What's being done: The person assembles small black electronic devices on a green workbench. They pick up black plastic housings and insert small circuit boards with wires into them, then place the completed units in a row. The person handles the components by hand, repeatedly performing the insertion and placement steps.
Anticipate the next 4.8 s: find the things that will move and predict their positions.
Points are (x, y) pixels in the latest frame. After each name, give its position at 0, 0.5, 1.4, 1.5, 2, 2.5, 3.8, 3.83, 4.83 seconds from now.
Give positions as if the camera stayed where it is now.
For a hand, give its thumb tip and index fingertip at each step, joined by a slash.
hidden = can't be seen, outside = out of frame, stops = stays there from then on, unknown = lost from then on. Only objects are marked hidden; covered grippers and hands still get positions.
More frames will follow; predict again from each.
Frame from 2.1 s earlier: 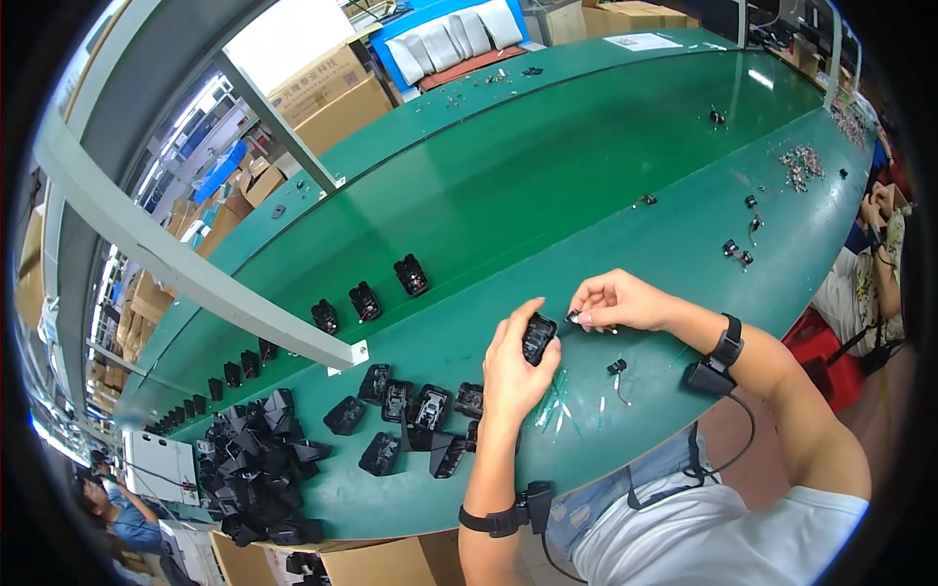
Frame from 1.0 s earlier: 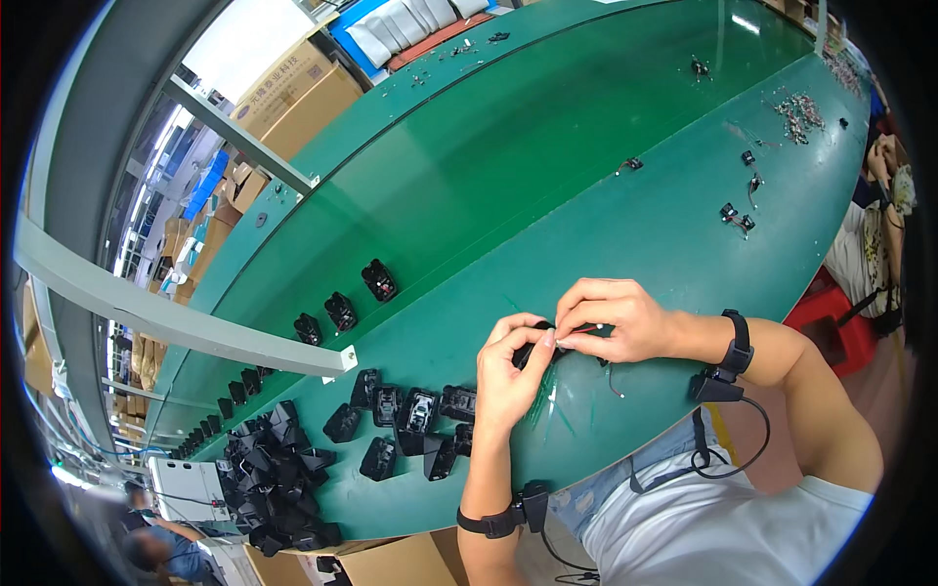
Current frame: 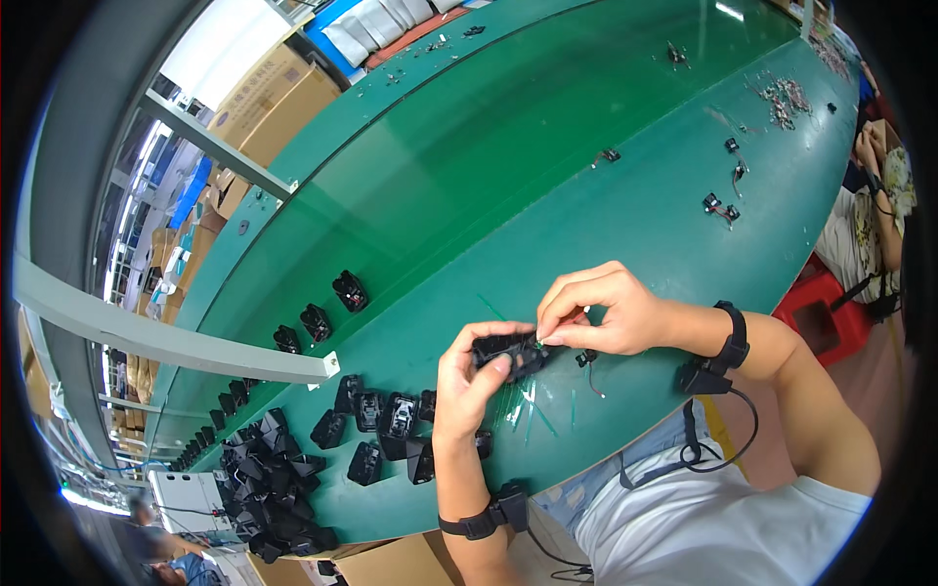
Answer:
black plastic housing: (510, 356) (520, 368) (490, 377) (486, 378) (337, 414) (351, 295) (326, 310) stops
black plastic housing: (428, 404) (428, 404) (428, 404) (428, 404) (428, 404) (428, 404) (456, 398) (454, 398) (525, 349)
small circuit board with wires: (535, 344) (530, 376) hidden hidden hidden hidden hidden hidden hidden
small circuit board with wires: (586, 356) (586, 356) (586, 356) (586, 356) (586, 356) (586, 356) (580, 338) (579, 338) (537, 327)
left hand: (512, 358)/(509, 324) (502, 328)/(533, 336) (513, 322)/(520, 305) (511, 319)/(519, 309) (465, 362)/(472, 337) outside (479, 401)/(439, 371) (476, 400)/(438, 370) (548, 357)/(521, 316)
right hand: (554, 344)/(544, 339) (540, 380)/(536, 372) (555, 349)/(550, 330) (553, 340)/(550, 326) (499, 310)/(508, 293) (385, 286)/(381, 275) (589, 359)/(571, 359) (586, 357)/(569, 357) (554, 328)/(542, 326)

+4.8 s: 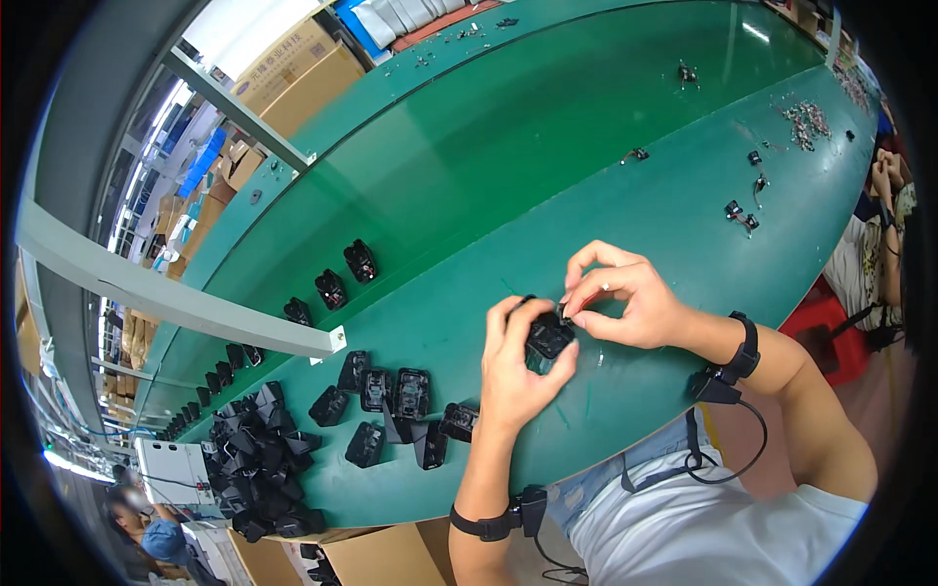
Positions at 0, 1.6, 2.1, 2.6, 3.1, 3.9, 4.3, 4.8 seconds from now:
black plastic housing: (548, 335) (550, 319) (538, 323) (531, 326) (530, 326) (376, 249) (378, 263) (371, 272)
left hand: (568, 347)/(545, 302) (586, 347)/(539, 288) (575, 344)/(523, 282) (577, 343)/(522, 283) (577, 337)/(526, 287) (523, 320)/(504, 315) (514, 333)/(498, 341) (523, 339)/(509, 341)
right hand: (580, 316)/(569, 312) (575, 336)/(571, 325) (575, 354)/(555, 329) (574, 355)/(558, 343) (572, 340)/(555, 339) (419, 265)/(420, 243) (392, 295)/(391, 264) (642, 152)/(627, 151)

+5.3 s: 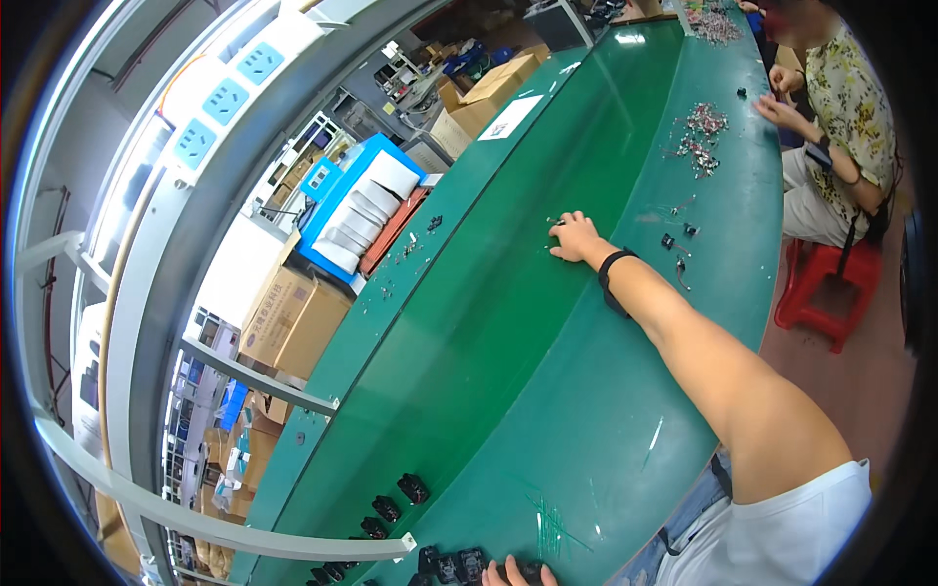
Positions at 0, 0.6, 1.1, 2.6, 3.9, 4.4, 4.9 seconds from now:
black plastic housing: (528, 574) (529, 558) (562, 501) (534, 479) (550, 479) (556, 482) (536, 480)
small circuit board with wires: (675, 305) (675, 305) (600, 403) (508, 474) stops
small circuit board with wires: (696, 302) (696, 302) (624, 401) (553, 469) (566, 481) (559, 476) (551, 470)
bunch of small wired circuit boards: (561, 226) (686, 203) (617, 408) hidden hidden hidden hidden
left hand: (542, 563)/(510, 555) (549, 553)/(512, 543) (583, 498)/(540, 474) (573, 482)/(516, 458) (595, 485)/(530, 454) (603, 486)/(545, 454) (582, 483)/(527, 458)
right hand: (555, 247)/(552, 230) (677, 223)/(669, 215) (618, 415)/(605, 408) (568, 465)/(564, 462) (576, 480)/(572, 474) (583, 482)/(581, 479) (579, 492)/(566, 483)

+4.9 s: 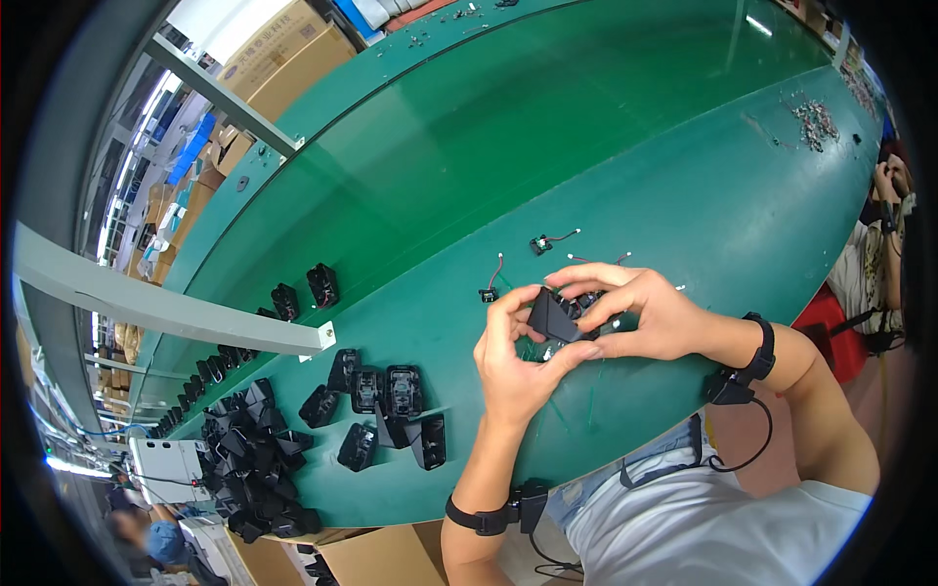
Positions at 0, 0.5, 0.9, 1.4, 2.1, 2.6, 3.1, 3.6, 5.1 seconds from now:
black plastic housing: (557, 315) (570, 326) (393, 241) (344, 277) stops
black plastic housing: (405, 391) (405, 391) (410, 377) (418, 359) (445, 335) (445, 335) (445, 335) (454, 320) (515, 320)
small circuit board with wires: (488, 294) (488, 294) (488, 294) (488, 294) (531, 313) (538, 323) (540, 320) (539, 309) (541, 335)
left hand: (590, 346)/(533, 281) (582, 335)/(552, 286) (450, 338)/(402, 321) (449, 343)/(421, 315) (519, 314)/(512, 303) (529, 313)/(522, 305) (482, 316)/(472, 296) (468, 338)/(447, 300) (504, 316)/(495, 267)
right hand: (594, 357)/(582, 337) (606, 318)/(586, 315) (433, 258)/(424, 236) (447, 265)/(426, 250) (539, 318)/(544, 315) (546, 332)/(541, 312) (552, 316)/(546, 307) (549, 314)/(538, 301) (556, 363)/(541, 338)

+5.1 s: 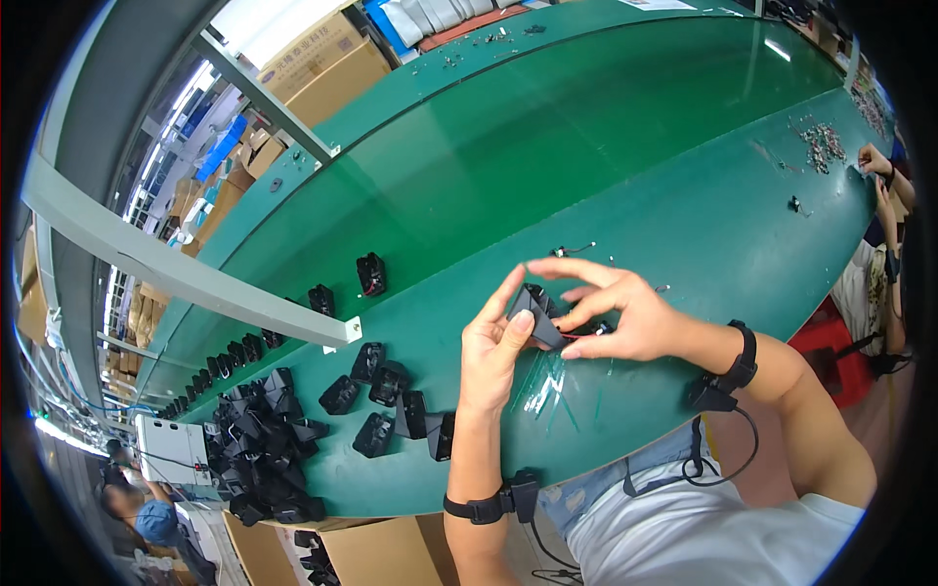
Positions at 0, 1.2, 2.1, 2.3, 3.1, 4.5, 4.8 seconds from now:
black plastic housing: (536, 318) (381, 273) stops
black plastic housing: (441, 435) (448, 427) (528, 307) (543, 315) (548, 312) (471, 267) (451, 220)
black plastic housing: (368, 360) (368, 360) (368, 360) (368, 360) (368, 360) hidden (384, 348)
small circuit board with wires: (560, 252) (560, 252) (555, 275) (550, 316) (560, 324) hidden hidden
left hand: (528, 309)/(521, 268) (486, 431)/(453, 424) (541, 313)/(513, 287) (562, 320)/(520, 299) (570, 340)/(530, 282) (425, 323)/(381, 317) (401, 348)/(372, 344)
right hand: (572, 356)/(559, 331) (491, 244)/(475, 226) (568, 280)/(564, 275) (560, 318)/(563, 313) (570, 332)/(576, 326) (526, 291)/(521, 272) (479, 238)/(476, 224)

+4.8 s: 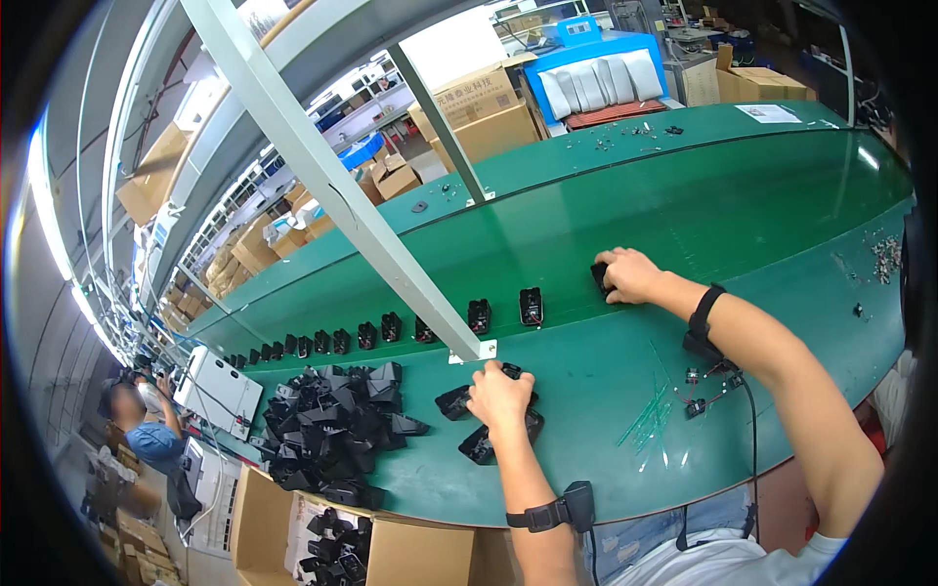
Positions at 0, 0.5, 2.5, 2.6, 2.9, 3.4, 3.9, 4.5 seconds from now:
black plastic housing: (509, 374) (558, 350) (686, 361) (686, 361) (685, 360) (689, 362) (691, 358) (680, 378)
small circuit board with wires: (692, 377) (692, 377) (679, 386) (679, 386) (672, 395) (672, 403) (668, 398) (681, 403)
left hand: (523, 378)/(495, 368) (565, 356)/(549, 338) (678, 369)/(676, 345) (677, 368)/(675, 345) (677, 368)/(675, 347) (679, 371)/(679, 350) (676, 367)/(677, 343) (657, 355)/(658, 341)
right hand: (612, 303)/(612, 290) (693, 333)/(674, 320) (697, 382)/(700, 376) (696, 384)/(700, 378) (687, 389)/(690, 381) (691, 395)/(692, 389) (688, 392)/(688, 383) (687, 417)/(673, 397)

